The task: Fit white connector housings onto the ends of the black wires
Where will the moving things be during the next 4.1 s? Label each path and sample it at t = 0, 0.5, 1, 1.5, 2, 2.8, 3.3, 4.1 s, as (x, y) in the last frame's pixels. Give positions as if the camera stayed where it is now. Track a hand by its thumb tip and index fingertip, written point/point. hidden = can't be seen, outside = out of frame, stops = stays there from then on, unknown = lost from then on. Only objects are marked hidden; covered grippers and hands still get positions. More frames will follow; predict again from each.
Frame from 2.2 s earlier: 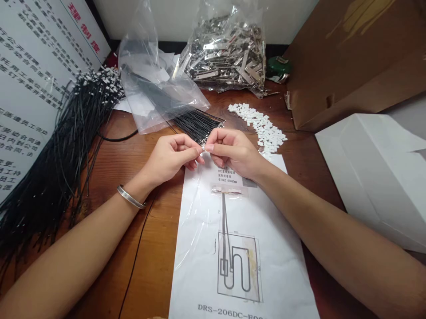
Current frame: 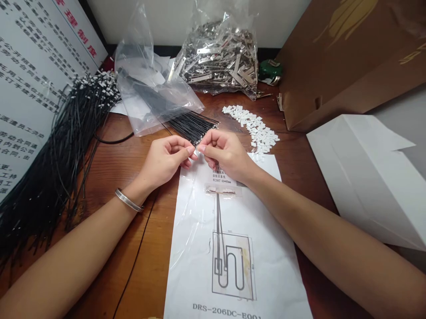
small white connector housing: (196, 150) (197, 149) (195, 140) (195, 139) (193, 141) stops
left hand: (207, 154)/(194, 153) (205, 150)/(194, 152) (197, 139)/(189, 143) (197, 141)/(194, 145) (196, 144)/(193, 147) (196, 144)/(192, 146) (201, 144)/(194, 147) (195, 148)/(195, 150)
right hand: (193, 147)/(204, 151) (190, 145)/(203, 151) (192, 143)/(197, 143) (198, 139)/(195, 142) (196, 143)/(191, 144) (199, 143)/(192, 146) stops

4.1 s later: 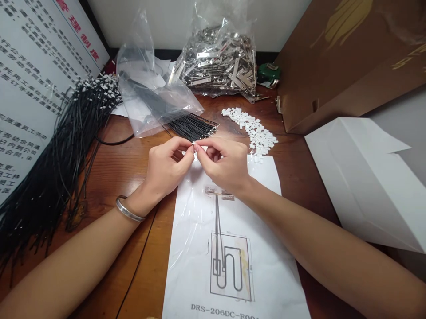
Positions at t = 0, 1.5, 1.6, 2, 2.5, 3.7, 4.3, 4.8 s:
thin black wire: (150, 229) (67, 164) hidden hidden hidden hidden hidden hidden
small white connector housing: (194, 144) (74, 79) hidden hidden hidden hidden hidden hidden
thin black wire: hidden hidden hidden hidden (157, 126) hidden (161, 235) (170, 232)
small white connector housing: hidden hidden hidden hidden (240, 124) (205, 137) (193, 141) (191, 138)
left hand: (195, 149)/(194, 151) (96, 102)/(89, 80) (123, 116)/(123, 103) (169, 144)/(176, 141) (171, 143)/(169, 146) unknown
right hand: (198, 146)/(194, 149) (213, 135)/(209, 132) (221, 131)/(218, 126) (246, 125)/(242, 124) (242, 124)/(239, 127) (206, 138)/(204, 141) (194, 143)/(195, 143) (193, 140)/(192, 141)

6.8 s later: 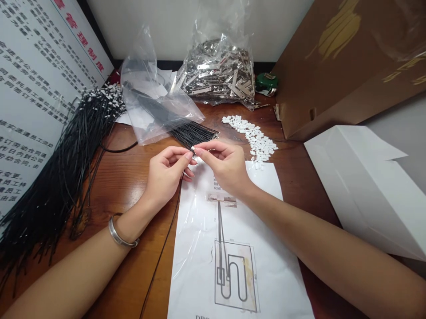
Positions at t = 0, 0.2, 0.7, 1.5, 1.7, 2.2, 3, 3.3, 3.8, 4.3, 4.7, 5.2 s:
thin black wire: (168, 234) (168, 234) (168, 234) (164, 241) (160, 241) (157, 240) (160, 244) (157, 244) (156, 244) (159, 243) stops

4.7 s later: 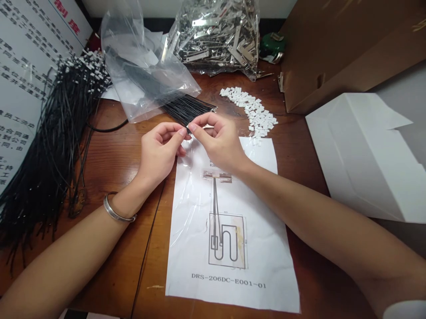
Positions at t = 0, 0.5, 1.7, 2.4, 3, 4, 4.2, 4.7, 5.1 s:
thin black wire: (155, 218) (155, 218) (153, 219) (154, 218) (160, 219) (42, 159) hidden hidden hidden
small white connector housing: (188, 128) (188, 127) (188, 129) (186, 126) (191, 119) hidden hidden hidden hidden
left hand: (188, 130)/(185, 133) (188, 129)/(186, 132) (188, 132)/(187, 135) (186, 128)/(184, 132) (190, 131)/(189, 134) (55, 94)/(46, 78) (104, 108)/(98, 92) (177, 129)/(183, 129) (176, 124)/(182, 126)
right hand: (185, 125)/(191, 130) (186, 123)/(192, 128) (183, 128)/(192, 133) (186, 127)/(188, 131) (192, 120)/(191, 121) (243, 112)/(243, 107) (242, 112)/(240, 110) (247, 109)/(242, 113) (254, 101)/(247, 103)

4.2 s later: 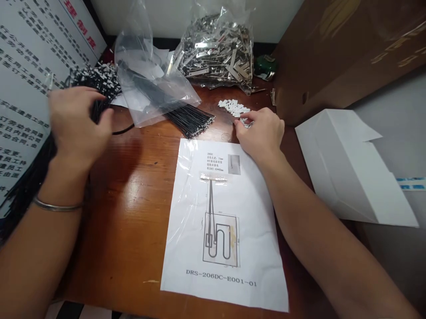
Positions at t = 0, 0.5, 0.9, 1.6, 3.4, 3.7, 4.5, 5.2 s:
thin black wire: hidden hidden hidden (164, 117) hidden (153, 215) (152, 208) (151, 210)
small white connector housing: hidden hidden (244, 114) (244, 111) (193, 129) (195, 122) (194, 129) (192, 130)
left hand: (116, 112)/(112, 99) (179, 134)/(184, 134) (178, 130)/(183, 132) (177, 134)/(182, 135) unknown
right hand: (239, 122)/(237, 120) (243, 119)/(239, 122) (248, 112)/(243, 114) (247, 110)/(243, 113) (196, 133)/(191, 136) (200, 127)/(192, 125) (194, 128)/(193, 130) (194, 131)/(191, 132)

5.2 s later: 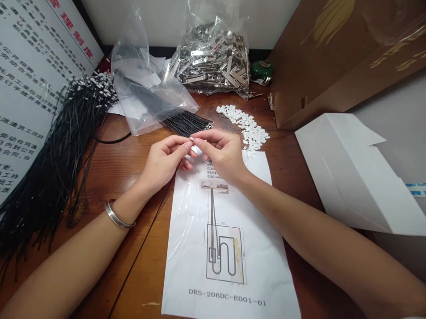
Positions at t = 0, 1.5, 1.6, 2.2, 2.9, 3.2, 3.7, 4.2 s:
thin black wire: (150, 226) (145, 231) (143, 231) (139, 229) (133, 228) (133, 228) (129, 229) (124, 227)
small white connector housing: (191, 138) (189, 142) (188, 143) (190, 145) (190, 148) (189, 146) (192, 151) (192, 150)
left hand: (198, 143)/(193, 146) (190, 147)/(190, 151) (191, 147)/(190, 151) (192, 148)/(190, 149) (194, 150)/(187, 152) (192, 147)/(187, 149) (192, 149)/(190, 152) (188, 151)/(188, 153)
right hand: (193, 140)/(190, 140) (191, 144)/(189, 146) (191, 146)/(188, 148) (190, 144)/(191, 146) (188, 146)/(190, 150) (187, 144)/(191, 147) (192, 148)/(195, 151) (190, 146)/(195, 150)

